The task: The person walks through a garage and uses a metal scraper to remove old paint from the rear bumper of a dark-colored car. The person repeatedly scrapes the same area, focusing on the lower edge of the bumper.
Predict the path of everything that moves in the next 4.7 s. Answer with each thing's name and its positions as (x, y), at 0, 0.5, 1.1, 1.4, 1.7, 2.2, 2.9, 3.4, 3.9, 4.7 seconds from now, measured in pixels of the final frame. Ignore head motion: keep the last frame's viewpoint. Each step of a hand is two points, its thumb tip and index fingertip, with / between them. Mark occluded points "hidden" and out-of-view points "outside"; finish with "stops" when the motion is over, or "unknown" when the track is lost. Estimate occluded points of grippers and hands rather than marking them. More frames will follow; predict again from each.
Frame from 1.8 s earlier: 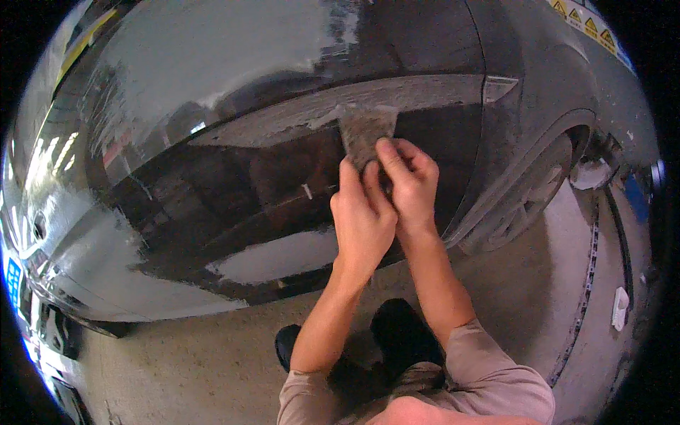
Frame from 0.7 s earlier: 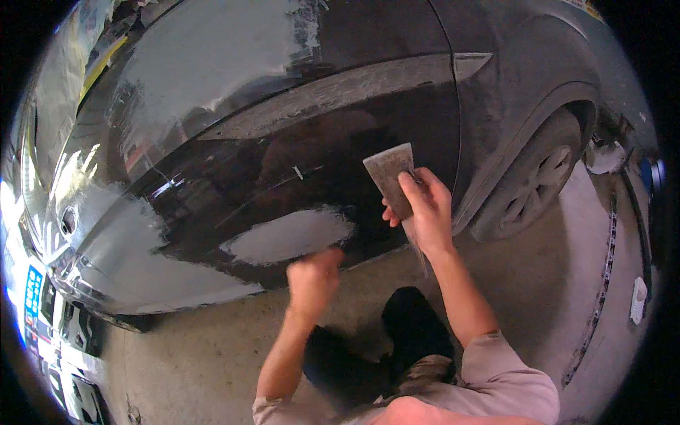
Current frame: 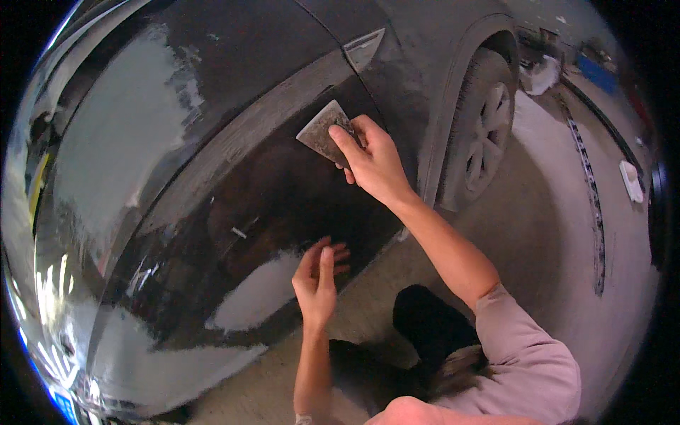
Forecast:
metal scraper with wide blade: (329, 136) (334, 134) (343, 119) (355, 123) (325, 132) (355, 161) (387, 90) (385, 93) (348, 118) (373, 108)
left hand: (328, 248)/(330, 239) (331, 164)/(332, 170) (343, 139)/(352, 146) (354, 150)/(364, 150) (318, 162)/(328, 154) (330, 175)/(340, 184) (394, 97)/(400, 111) (386, 100)/(396, 109) (337, 132)/(350, 135) (366, 115)/(374, 129)
right hand: (333, 129)/(344, 143) (341, 122)/(361, 139) (349, 106)/(374, 126) (360, 105)/(386, 133) (324, 115)/(353, 137) (353, 147)/(377, 182) (397, 81)/(411, 124) (384, 88)/(410, 123) (342, 112)/(382, 144) (379, 111)/(398, 145)

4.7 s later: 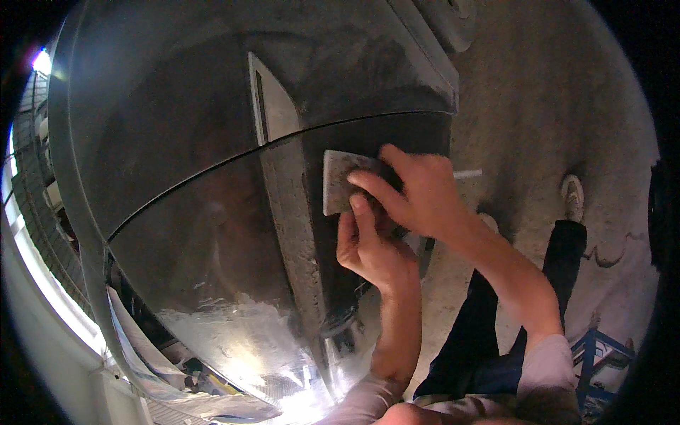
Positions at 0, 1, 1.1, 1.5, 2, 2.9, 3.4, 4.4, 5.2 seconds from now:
metal scraper with wide blade: (350, 181) (332, 197) (331, 211) (328, 257) (355, 196) (333, 172) (337, 200) (454, 198) (525, 207)
left hand: (354, 203)/(367, 201) (332, 220)/(334, 200) (334, 230)/(336, 211) (337, 273)/(342, 264) (360, 225)/(372, 222) (340, 192)/(353, 189) (339, 221)/(341, 204) (300, 219)/(319, 194) (430, 154)/(443, 170)
right hand: (358, 188)/(390, 179) (330, 204)/(369, 190) (330, 215)/(367, 200) (333, 264)/(365, 250) (359, 208)/(393, 200) (332, 175)/(369, 161) (333, 210)/(367, 191) (445, 210)/(450, 197) (524, 199)/(520, 200)

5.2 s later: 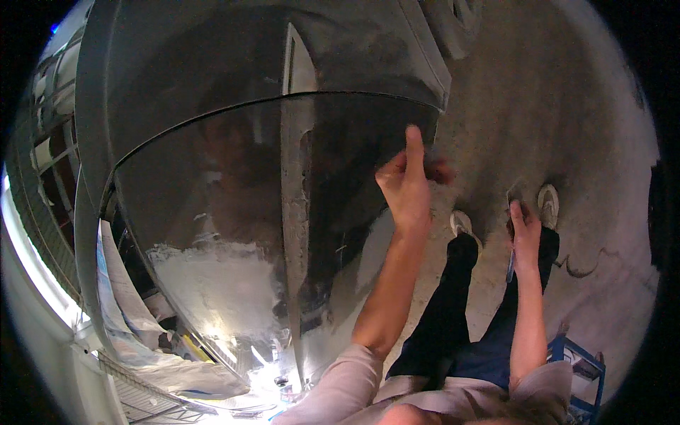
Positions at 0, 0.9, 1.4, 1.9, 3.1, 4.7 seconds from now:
metal scraper with wide blade: (514, 207) (331, 169) (326, 175) (309, 217) (305, 205) (307, 229)
left hand: (432, 136)/(442, 155) (333, 183)/(347, 175) (333, 193)/(331, 180) (316, 231)/(317, 217) (307, 222)/(313, 223) (305, 245)/(307, 234)
right hand: (514, 199)/(510, 200) (326, 172)/(362, 162) (320, 182)/(353, 172) (305, 223)/(332, 209) (304, 215)/(335, 202) (303, 239)/(331, 225)

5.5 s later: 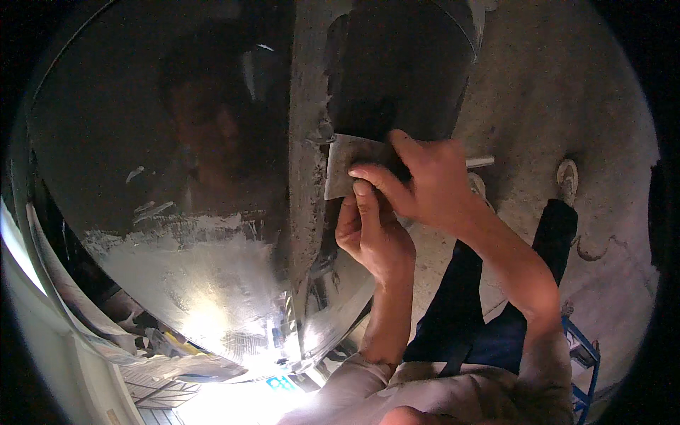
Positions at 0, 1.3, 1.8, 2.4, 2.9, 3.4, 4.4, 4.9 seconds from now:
metal scraper with wide blade: (358, 165) (366, 188) (351, 204) (348, 222) (335, 253) (349, 213) (342, 258) (351, 195)
left hand: (360, 181)/(374, 183) (365, 215)/(376, 219) (349, 223)/(358, 216) (349, 237)/(356, 234) (333, 268)/(343, 267) (346, 229)/(359, 230) (340, 267)/(349, 268) (343, 217)/(351, 202)
right hand: (360, 177)/(400, 163) (366, 206)/(399, 190) (351, 215)/(389, 196) (347, 236)/(383, 220) (336, 266)/(366, 250) (348, 225)/(389, 212) (343, 266)/(372, 250) (351, 209)/(386, 186)

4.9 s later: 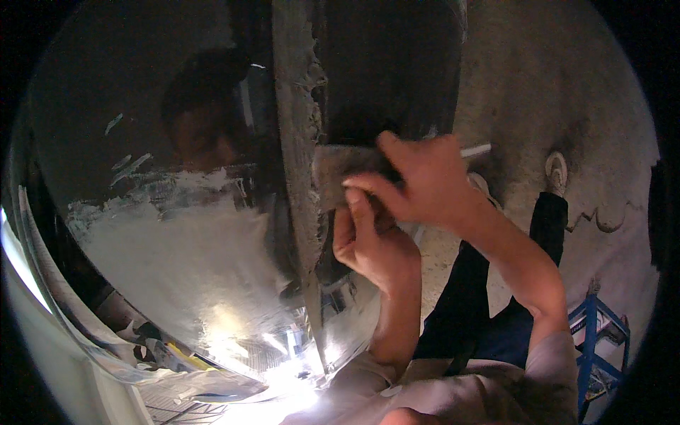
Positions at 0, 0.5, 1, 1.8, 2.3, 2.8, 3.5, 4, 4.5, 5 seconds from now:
metal scraper with wide blade: (348, 170) (345, 197) (354, 239) (348, 228) (341, 261) (369, 205) (347, 179) (337, 251) (467, 166) (554, 193)
left hand: (343, 194)/(350, 180) (336, 222)/(341, 203) (354, 251)/(361, 246) (344, 248)/(350, 232) (337, 274)/(346, 269) (370, 229)/(375, 224) (344, 206)/(352, 198) (345, 262)/(350, 255) (319, 238)/(338, 199) (480, 145)/(484, 146)
right hand: (351, 185)/(386, 157) (345, 212)/(378, 185) (360, 244)/(390, 226) (345, 240)/(382, 222) (342, 270)/(366, 247) (379, 214)/(407, 204) (346, 200)/(380, 173) (343, 264)/(373, 237) (466, 173)/(471, 177) (554, 192)/(555, 209)

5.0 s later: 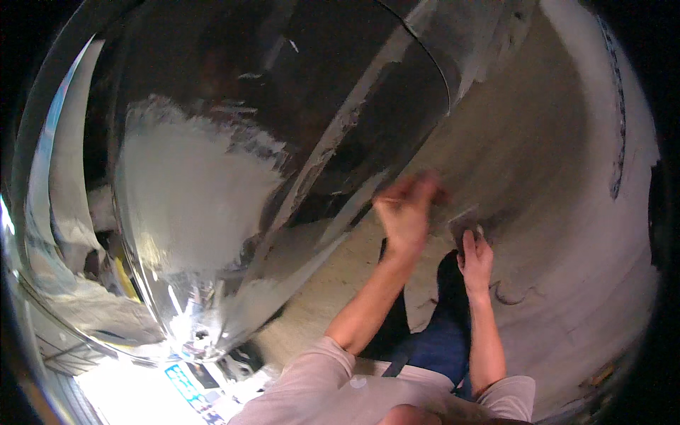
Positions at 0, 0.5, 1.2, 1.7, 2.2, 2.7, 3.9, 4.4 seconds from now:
metal scraper with wide blade: (466, 234) (452, 232) (442, 111) (365, 81) (367, 109) (372, 122) (367, 136) (366, 138)
left hand: (431, 179)/(432, 181) (431, 255)/(431, 242) (474, 107)/(472, 77) (449, 24)/(395, 65) (436, 49)/(385, 92) (444, 68)/(389, 107) (444, 86)/(383, 122) (442, 90)/(385, 127)
right hand: (467, 232)/(464, 245) (460, 258)/(466, 255) (409, 34)/(482, 94) (342, 119)/(378, 64) (365, 176)/(390, 113) (374, 189)/(396, 127) (382, 213)/(396, 145) (376, 217)/(394, 150)

